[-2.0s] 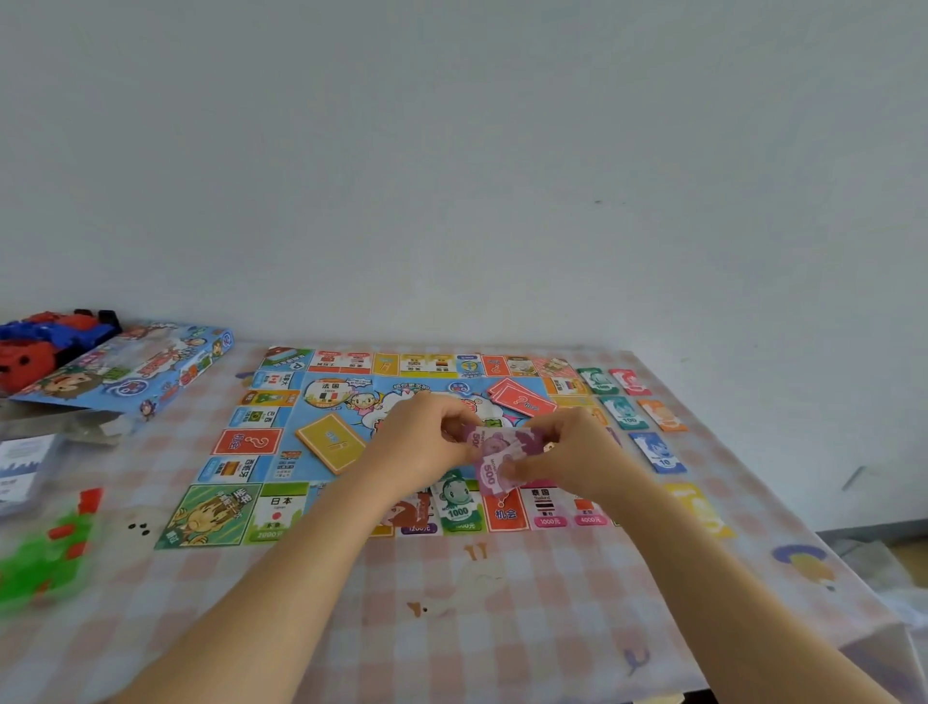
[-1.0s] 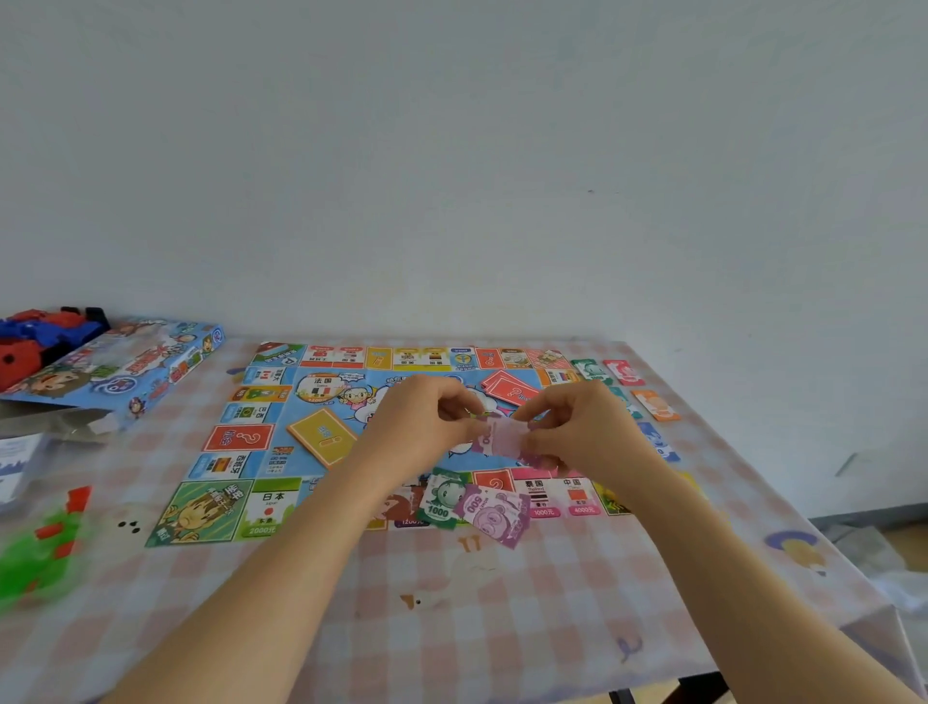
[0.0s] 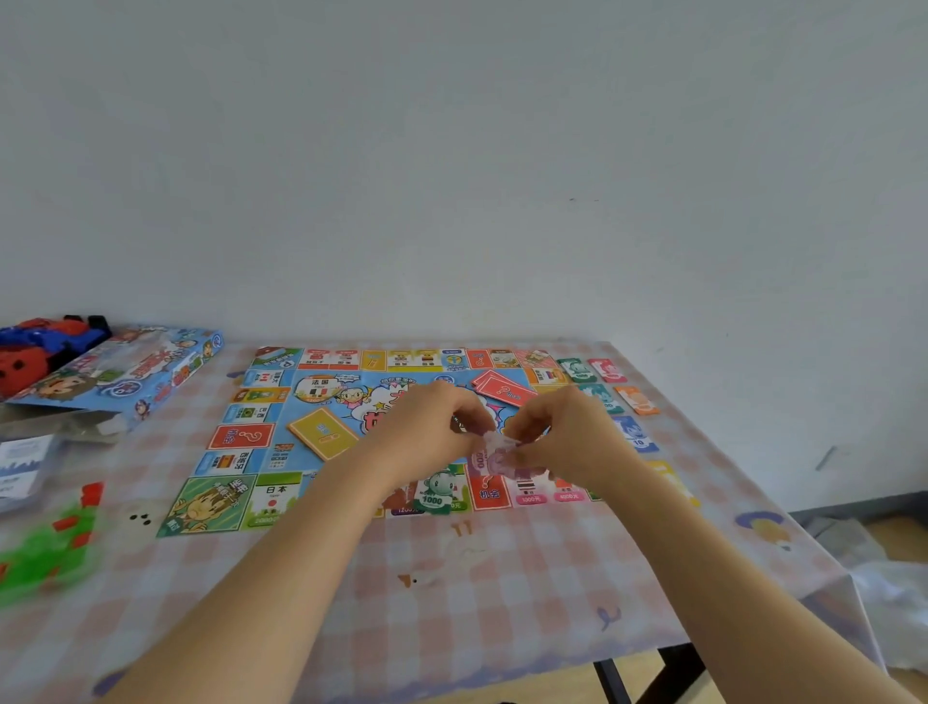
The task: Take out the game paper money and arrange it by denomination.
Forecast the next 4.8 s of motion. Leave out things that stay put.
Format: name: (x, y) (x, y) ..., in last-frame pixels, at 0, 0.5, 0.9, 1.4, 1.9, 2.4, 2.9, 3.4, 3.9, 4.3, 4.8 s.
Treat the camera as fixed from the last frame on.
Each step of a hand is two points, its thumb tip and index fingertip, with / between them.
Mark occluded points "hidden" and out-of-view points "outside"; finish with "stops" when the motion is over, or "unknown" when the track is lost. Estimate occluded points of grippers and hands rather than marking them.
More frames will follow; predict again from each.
purple play money stack: (496, 456) (505, 456) (506, 451) (512, 394) (522, 412) (664, 402) (679, 434) stops
green 1000 play money: (438, 489) (438, 489) (438, 489) (438, 489) (438, 489) (438, 489) (438, 489) (440, 488) (442, 486) (435, 481) (513, 407)
left hand: (491, 437)/(498, 423) (498, 430)/(505, 427) (503, 429)/(509, 430) (496, 398)/(497, 394) (515, 384)/(514, 383) (602, 377)/(603, 380) (615, 375)/(619, 378) (556, 357)/(558, 359) (427, 403)/(429, 395) (425, 400)/(425, 397) (503, 361)/(504, 378)
right hand: (502, 458)/(505, 444) (502, 450)/(507, 454) (502, 447)/(508, 453) (521, 411)/(519, 415) (531, 411)/(536, 418) (667, 403)/(675, 403) (698, 437)/(689, 433) (653, 400)/(636, 405) (430, 498)/(447, 461) (421, 499)/(437, 453) (497, 418)/(512, 422)

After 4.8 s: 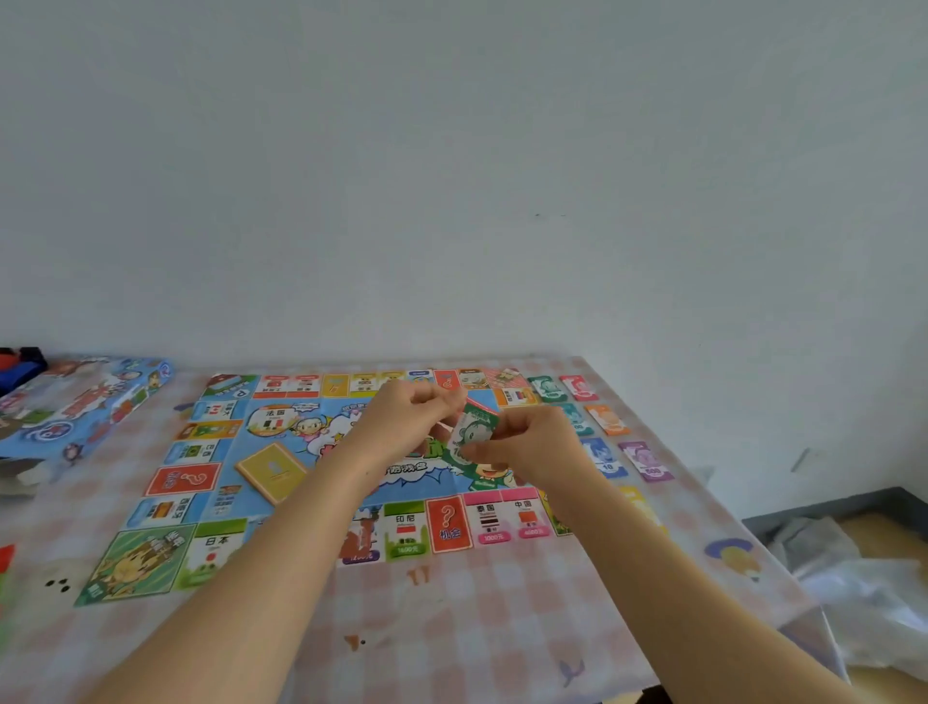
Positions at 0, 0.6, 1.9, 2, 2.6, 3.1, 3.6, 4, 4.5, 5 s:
green 1000 play money: (476, 438) (532, 372) (549, 388) stops
brown play money stack: (346, 483) (346, 483) (346, 483) (346, 483) (342, 489) (374, 457) (392, 480) (396, 475) (402, 466) (407, 450)
left hand: (466, 389)/(468, 407) (514, 347)/(519, 353) (431, 343)/(432, 344) (404, 360)/(403, 361) (319, 472)/(325, 441) (368, 448)/(377, 438) (388, 458)/(398, 454) (388, 462)/(397, 459) (401, 446)/(402, 438) (398, 445)/(396, 437)
right hand: (461, 450)/(477, 453) (544, 366)/(546, 364) (472, 389)/(463, 389) (431, 414)/(424, 415) (343, 507)/(356, 470) (378, 450)/(387, 446) (412, 465)/(403, 460) (400, 472)/(403, 459) (410, 449)/(407, 446) (419, 447)/(422, 440)

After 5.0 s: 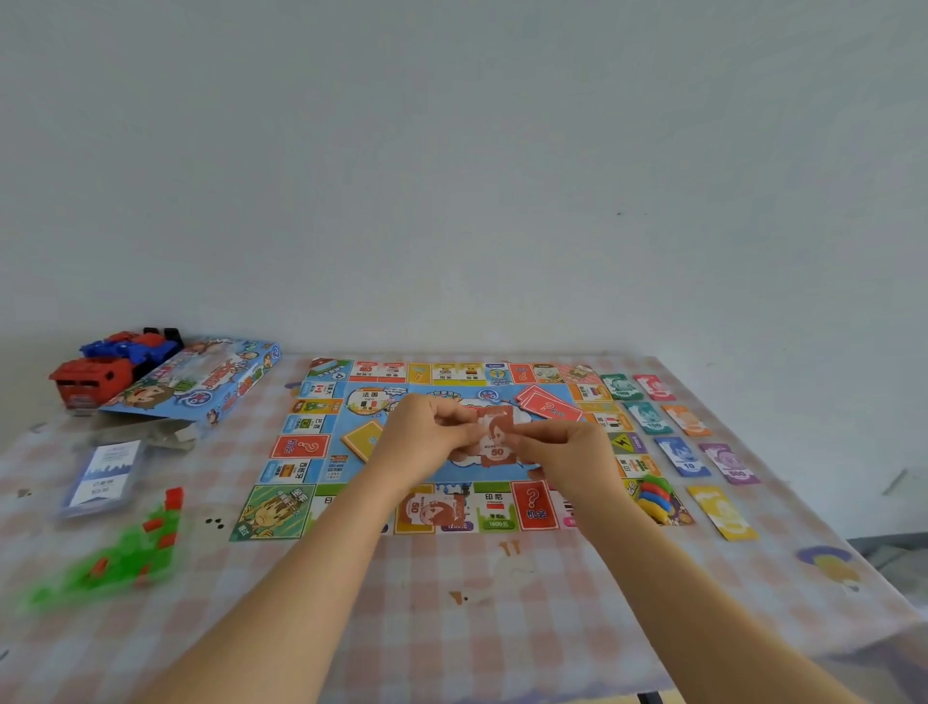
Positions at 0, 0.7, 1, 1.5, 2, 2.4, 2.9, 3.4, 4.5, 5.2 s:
brown play money stack: (494, 434) (764, 496) (786, 516) stops
clear bag of green and red pieces and cards: (109, 523) (109, 523) (109, 523) (109, 523) (109, 523) (109, 523) (109, 523) (251, 429) (223, 456) (94, 542)
left hand: (484, 429)/(481, 422) (718, 461)/(708, 441) (738, 466)/(742, 451) (719, 454)/(719, 440) (517, 410)/(514, 403) (237, 416)/(250, 400) (84, 478)/(89, 448) (194, 439)/(208, 391) (192, 377)/(202, 373) (92, 474)/(94, 461)
right hand: (504, 432)/(506, 427) (767, 499)/(784, 491) (806, 524)/(808, 517) (817, 496)/(805, 491) (520, 431)/(509, 431) (270, 461)/(254, 470) (161, 510)/(171, 451) (300, 414)/(290, 390) (279, 446)/(265, 427) (175, 511)/(191, 470)

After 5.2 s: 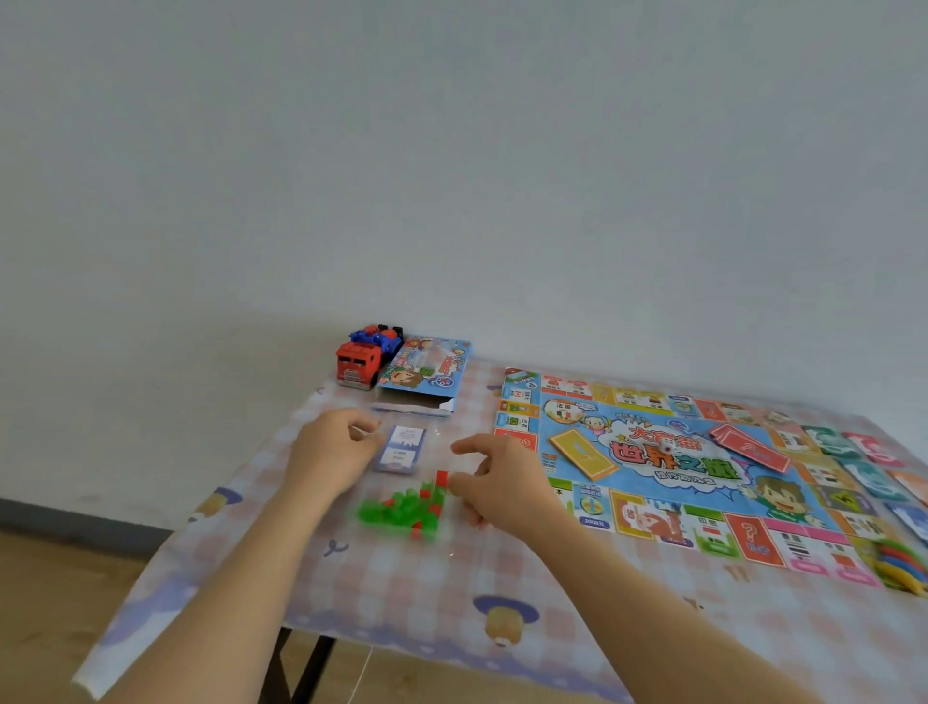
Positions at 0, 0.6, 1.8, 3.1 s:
clear bag of green and red pieces and cards: (403, 480) (429, 494) stops
left hand: (376, 431)/(374, 421) (644, 486)/(629, 451) (693, 536)/(676, 524) (479, 444)/(442, 418)
right hand: (447, 471)/(451, 442) (703, 505)/(693, 480) (722, 544)/(701, 511) (661, 482)/(640, 463)

